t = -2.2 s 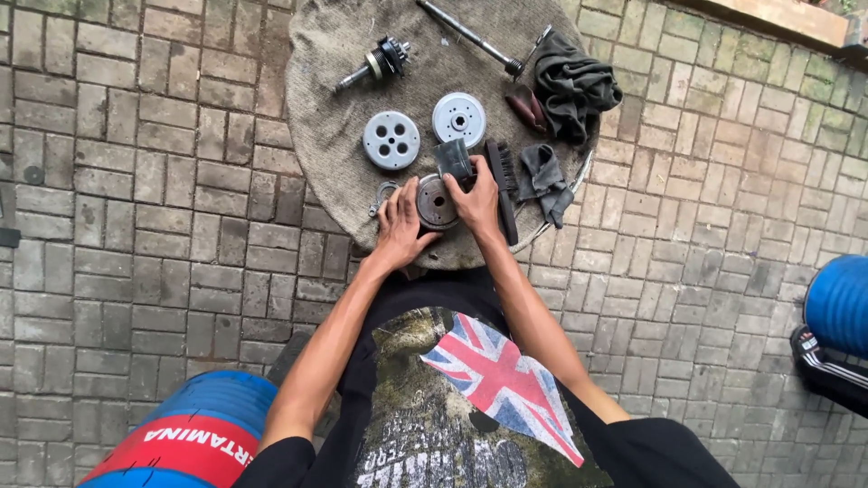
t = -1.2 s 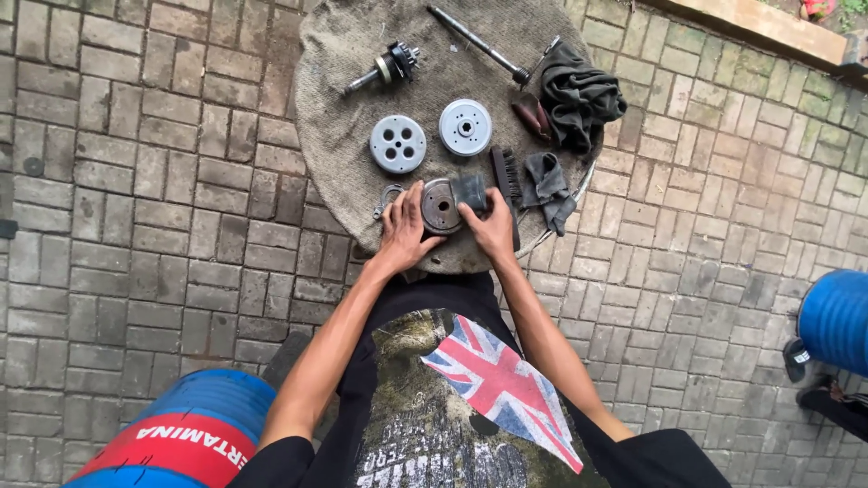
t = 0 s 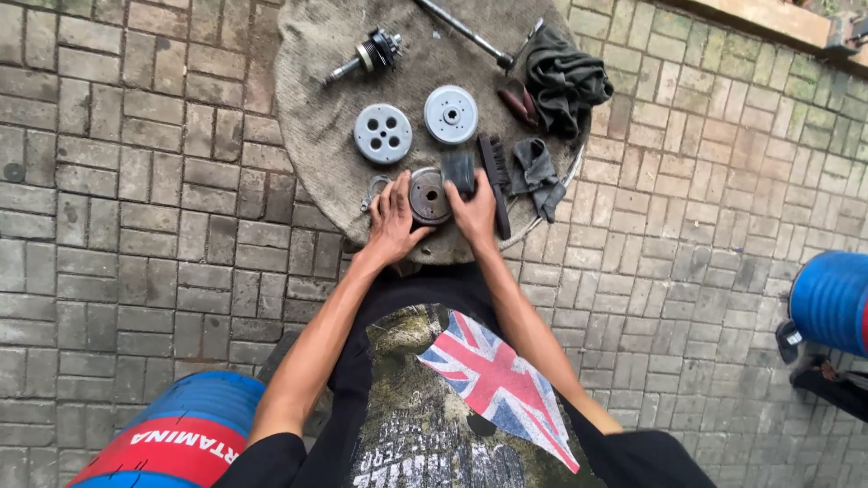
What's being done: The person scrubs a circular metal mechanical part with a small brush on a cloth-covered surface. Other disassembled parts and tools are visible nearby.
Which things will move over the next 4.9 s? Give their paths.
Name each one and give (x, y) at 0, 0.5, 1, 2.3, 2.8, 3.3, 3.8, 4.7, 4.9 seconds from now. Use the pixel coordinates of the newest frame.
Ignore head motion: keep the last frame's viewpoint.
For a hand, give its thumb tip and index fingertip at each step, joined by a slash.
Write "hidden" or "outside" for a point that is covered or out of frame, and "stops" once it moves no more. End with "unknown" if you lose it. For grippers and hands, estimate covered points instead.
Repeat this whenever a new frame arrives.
dark sandpaper piece: (458, 169) (460, 189) (461, 194) (465, 193) (464, 183) (459, 171) (459, 170) (479, 209) (479, 209)
right hand: (446, 183)/(462, 177) (450, 199)/(464, 193) (448, 204)/(463, 199) (447, 198)/(470, 182) (446, 192)/(461, 190) (443, 179)/(458, 178) (443, 177)/(458, 176) (517, 185)/(534, 177) (527, 172)/(553, 155)

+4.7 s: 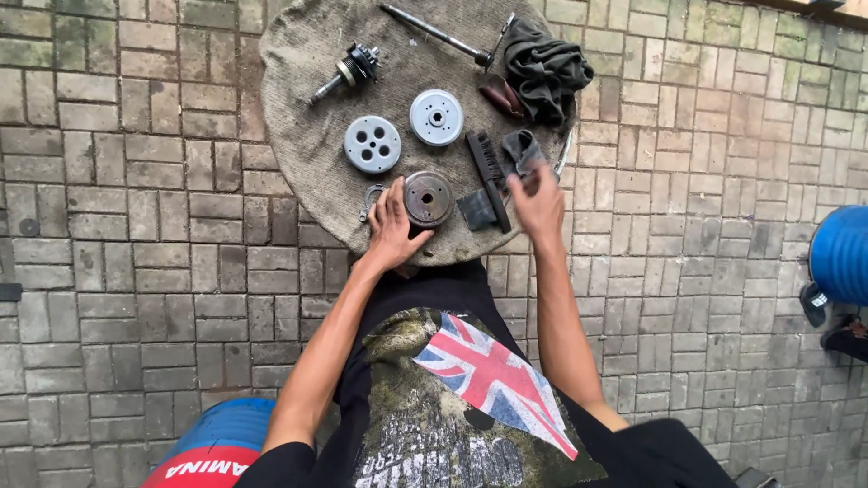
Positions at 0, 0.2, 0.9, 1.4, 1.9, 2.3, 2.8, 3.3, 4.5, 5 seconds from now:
small gray rag: (523, 153) (523, 151) (519, 202) (516, 207) (510, 216) (508, 219) (504, 223) (502, 226) (488, 235) (487, 240)
right hand: (508, 178)/(524, 168) (518, 165)/(540, 144) (458, 214)/(454, 204) (456, 220)/(441, 203) (455, 229)/(443, 204) (449, 232)/(442, 197) (440, 219)/(434, 185) (431, 225)/(434, 187) (435, 214)/(426, 183) (424, 220)/(417, 188)

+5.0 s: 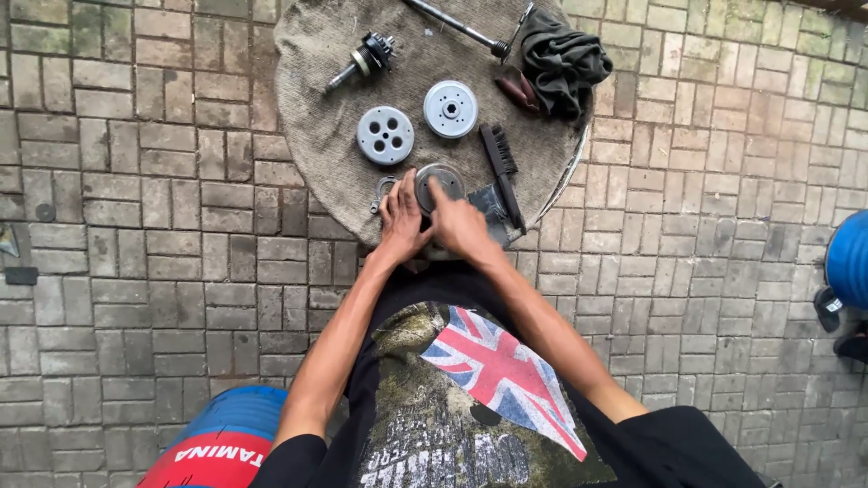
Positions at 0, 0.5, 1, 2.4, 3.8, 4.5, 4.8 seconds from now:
dark sandpaper piece: (487, 205) (487, 205) (487, 205) (487, 205) (470, 190) (470, 178) (471, 149)
small gray rag: (498, 236) (497, 235) (503, 236) (551, 115) (541, 116) stops
right hand: (435, 214)/(428, 181) (440, 216)/(432, 184) (457, 211)/(455, 176) (552, 121)/(552, 111) (461, 191)/(467, 170) (461, 190)/(467, 152) (462, 148)/(467, 137)

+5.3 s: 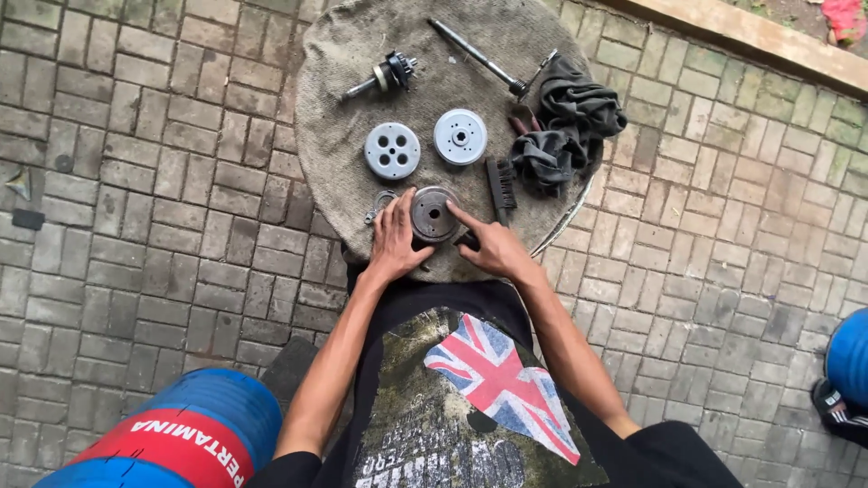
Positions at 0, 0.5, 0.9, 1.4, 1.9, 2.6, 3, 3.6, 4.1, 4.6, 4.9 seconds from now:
dark sandpaper piece: (468, 240) (472, 221) (469, 219) (462, 233) (477, 215) (465, 205) (466, 211) (465, 212) (459, 202) stops
right hand: (459, 252)/(447, 207) (461, 230)/(465, 216) (456, 220)/(455, 210) (457, 232)/(458, 214) (468, 214)/(480, 199) (452, 209)/(464, 198) (453, 216)/(465, 201) (452, 220)/(463, 205) (446, 207)/(459, 193) stops

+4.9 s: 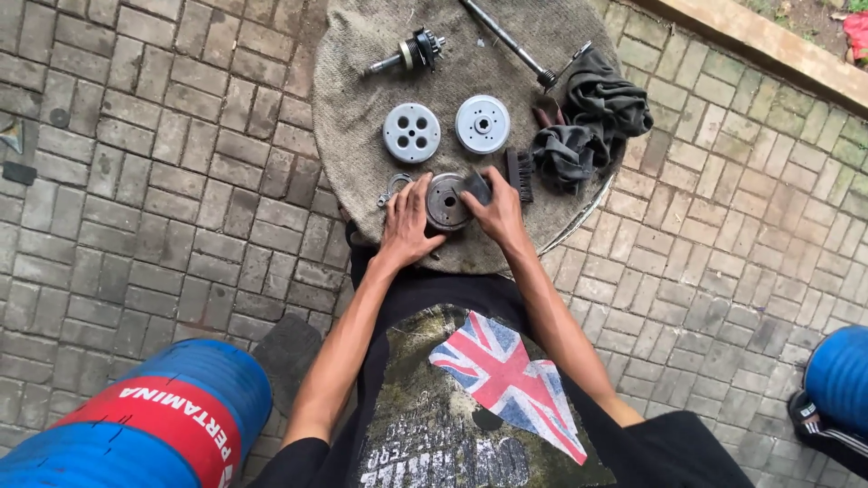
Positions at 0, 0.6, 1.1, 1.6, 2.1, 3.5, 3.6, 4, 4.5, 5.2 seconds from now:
dark sandpaper piece: (475, 188) (468, 179) (474, 186) (480, 197) (482, 196) (472, 175) (481, 189) (468, 173) (467, 171) (484, 194)
right hand: (461, 194)/(473, 177) (456, 189)/(464, 166) (460, 194)/(469, 173) (466, 202)/(480, 185) (472, 199)/(480, 176) (459, 183)/(470, 152) (471, 198)/(481, 168) (459, 181)/(469, 150) (456, 179)/(467, 150) (471, 201)/(483, 176)

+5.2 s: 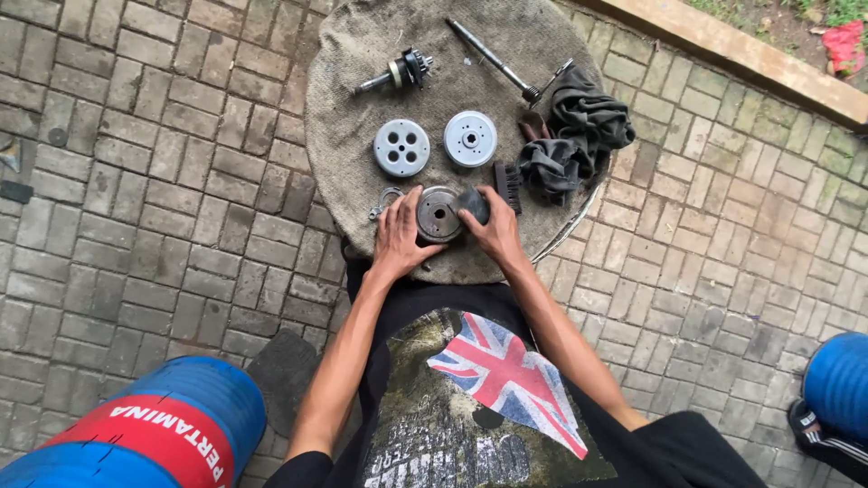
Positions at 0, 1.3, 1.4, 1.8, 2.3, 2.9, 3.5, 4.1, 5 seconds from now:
dark sandpaper piece: (473, 206) (454, 182) (451, 180) (463, 190) (469, 204) (472, 210) (468, 209) (476, 227) (457, 184)
right hand: (460, 213)/(471, 189) (443, 189)/(453, 166) (440, 186)/(447, 164) (449, 195)/(457, 174) (457, 209)/(466, 189) (459, 215)/(472, 197) (454, 212)/(469, 194) (463, 225)/(479, 211) (442, 188)/(459, 173)

